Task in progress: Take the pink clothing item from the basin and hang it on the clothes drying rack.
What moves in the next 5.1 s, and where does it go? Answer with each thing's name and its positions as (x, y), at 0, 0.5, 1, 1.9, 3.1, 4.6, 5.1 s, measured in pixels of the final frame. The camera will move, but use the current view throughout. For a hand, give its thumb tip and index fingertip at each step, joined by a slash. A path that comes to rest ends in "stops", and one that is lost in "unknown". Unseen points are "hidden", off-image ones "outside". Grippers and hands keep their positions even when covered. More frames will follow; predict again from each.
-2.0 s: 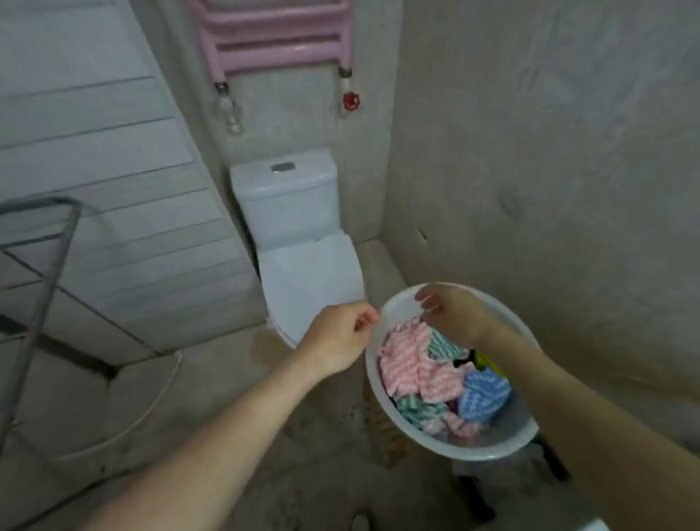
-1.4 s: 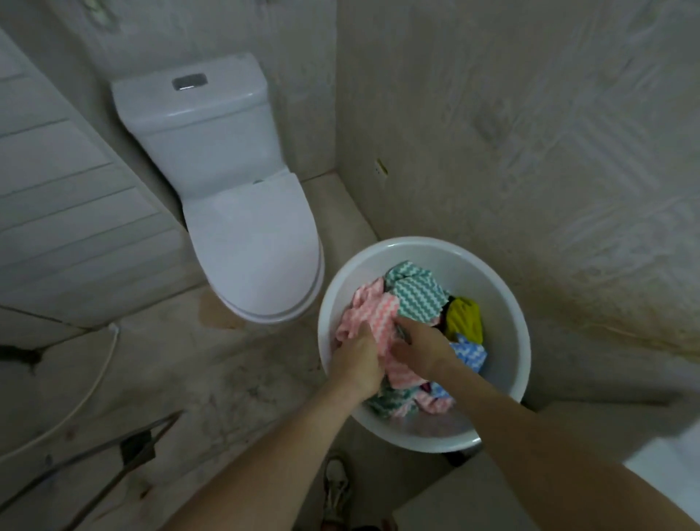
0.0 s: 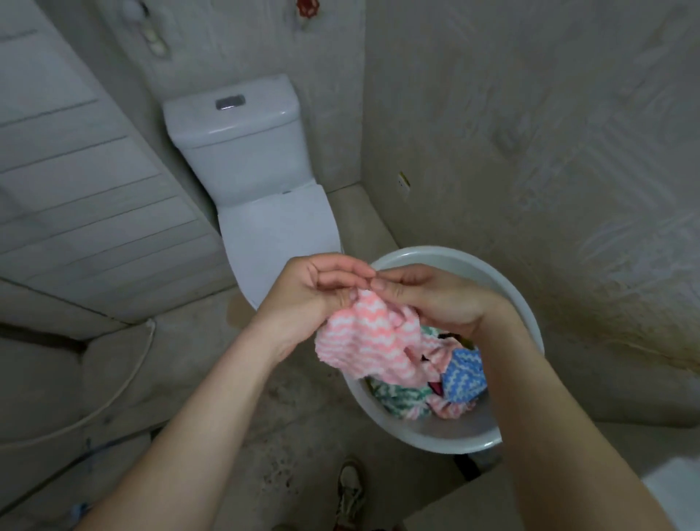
pink zigzag cloth: (366, 339) (136, 363) outside outside outside outside outside
pink zigzag cloth: (409, 353) (170, 328) outside outside outside outside outside
left hand: (359, 298)/(373, 280) (86, 321)/(114, 328) outside outside outside outside outside
right hand: (366, 291)/(350, 291) (105, 297)/(95, 292) outside outside outside outside outside

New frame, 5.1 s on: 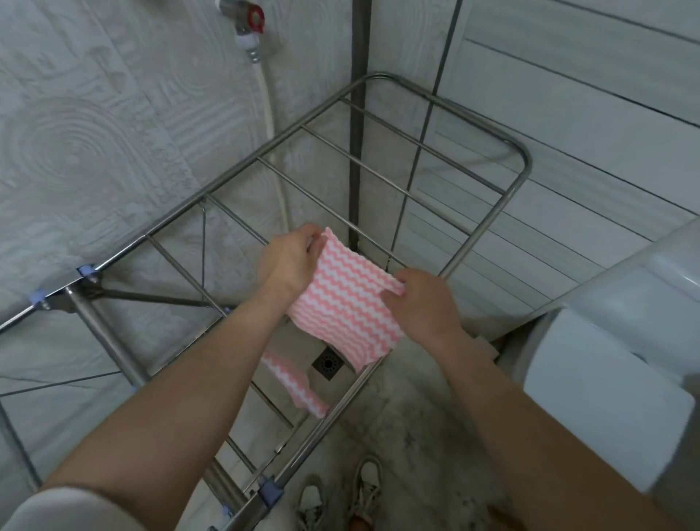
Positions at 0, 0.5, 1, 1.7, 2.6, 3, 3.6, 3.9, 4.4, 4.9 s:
pink zigzag cloth: (345, 301) (337, 315) (339, 319) (351, 325) (340, 311) stops
left hand: (320, 230)/(319, 233) (315, 252)/(315, 246) (314, 282)/(319, 278) (320, 313)/(343, 287) outside outside outside outside outside outside/(484, 522)
right hand: (385, 285)/(390, 291) (371, 305)/(376, 298) (371, 347)/(381, 341) (377, 366)/(369, 326) outside outside outside outside outside outside

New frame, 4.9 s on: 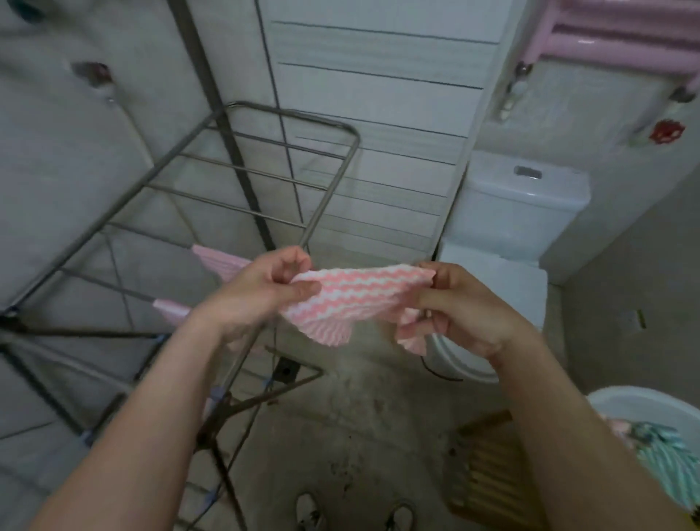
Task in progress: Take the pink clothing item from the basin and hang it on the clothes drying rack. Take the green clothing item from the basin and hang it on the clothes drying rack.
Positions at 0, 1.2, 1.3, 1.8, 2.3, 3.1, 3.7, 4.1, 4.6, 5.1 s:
pink zigzag cloth: (355, 298) (153, 380) (146, 388) (134, 401) (148, 413) (153, 392) stops
pink zigzag cloth: (600, 431) (600, 431) (600, 431) (600, 431) (600, 431) (600, 431) (588, 438) (587, 441) (600, 469) (619, 458)
green zigzag cloth: (661, 463) (661, 463) (661, 463) (661, 463) (661, 463) (661, 463) (661, 463) (658, 468) (674, 484) (689, 492)
left hand: (323, 290)/(310, 281) (127, 316)/(134, 306) (124, 318)/(128, 305) (94, 364)/(97, 363) (135, 377)/(125, 369) (452, 369)/(462, 370) (609, 496)/(617, 488) (615, 481)/(616, 487) (657, 450)/(673, 455) outside
right hand: (397, 303)/(384, 293) (198, 349)/(206, 351) (190, 354)/(201, 333) (156, 402)/(173, 400) (165, 400)/(183, 405) (509, 390)/(504, 387) (626, 495)/(650, 459) outside/(697, 483) outside outside

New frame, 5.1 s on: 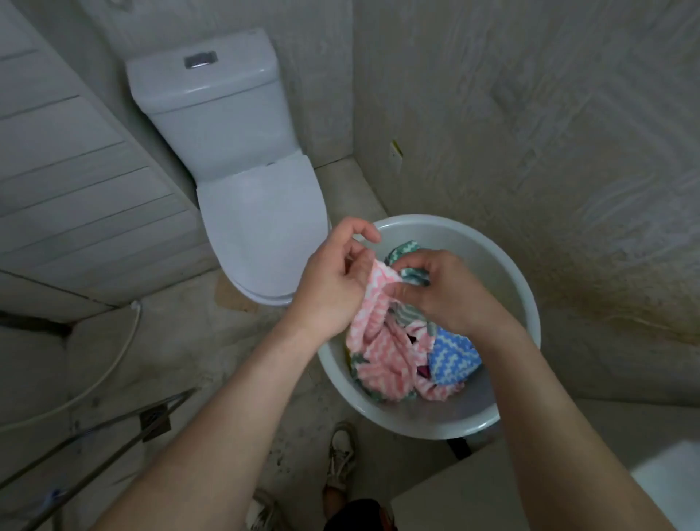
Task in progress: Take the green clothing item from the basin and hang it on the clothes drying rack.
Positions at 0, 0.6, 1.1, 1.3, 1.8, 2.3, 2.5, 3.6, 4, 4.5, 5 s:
pink zigzag cloth: (374, 307) (297, 266) outside outside outside outside outside outside outside stops
green zigzag cloth: (409, 304) (361, 303) (175, 299) outside outside outside outside outside outside outside outside
left hand: (368, 249)/(381, 238) (255, 216)/(286, 227) outside outside outside outside outside outside outside outside outside
right hand: (383, 287)/(384, 280) (343, 218)/(319, 226) (42, 239)/(27, 260) outside outside outside outside outside outside outside outside

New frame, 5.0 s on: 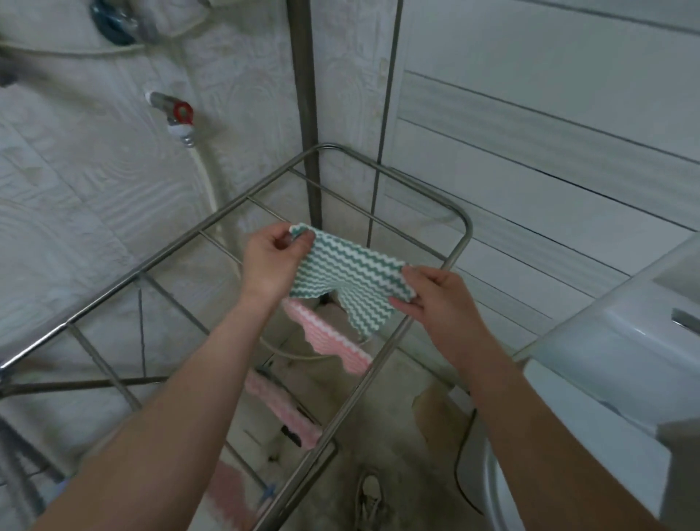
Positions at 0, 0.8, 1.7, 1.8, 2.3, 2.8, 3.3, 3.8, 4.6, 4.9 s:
green zigzag cloth: (350, 276) (375, 286) (377, 287) (380, 292) (367, 286) stops
left hand: (311, 236)/(311, 242) (354, 246)/(355, 227) (362, 267)/(357, 254) (369, 276)/(362, 262) (375, 286)/(382, 281) (493, 444)/(514, 454) outside outside outside outside
right hand: (404, 270)/(387, 273) (420, 262)/(424, 240) (400, 286)/(401, 288) (400, 288)/(402, 288) (423, 295)/(415, 288) (554, 451)/(538, 467) outside outside outside outside

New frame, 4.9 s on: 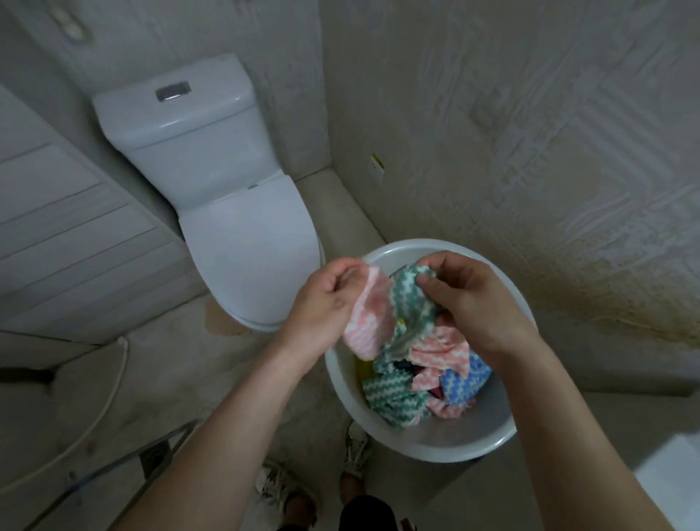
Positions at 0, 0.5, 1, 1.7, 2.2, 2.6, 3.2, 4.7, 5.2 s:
pink zigzag cloth: (369, 313) (186, 343) outside outside outside outside outside outside outside
green zigzag cloth: (409, 310) (228, 274) outside outside outside outside outside outside outside
left hand: (367, 267)/(377, 268) (202, 281)/(202, 270) outside outside outside outside outside outside outside
right hand: (414, 277)/(412, 280) (276, 237)/(269, 240) outside outside outside outside outside outside outside

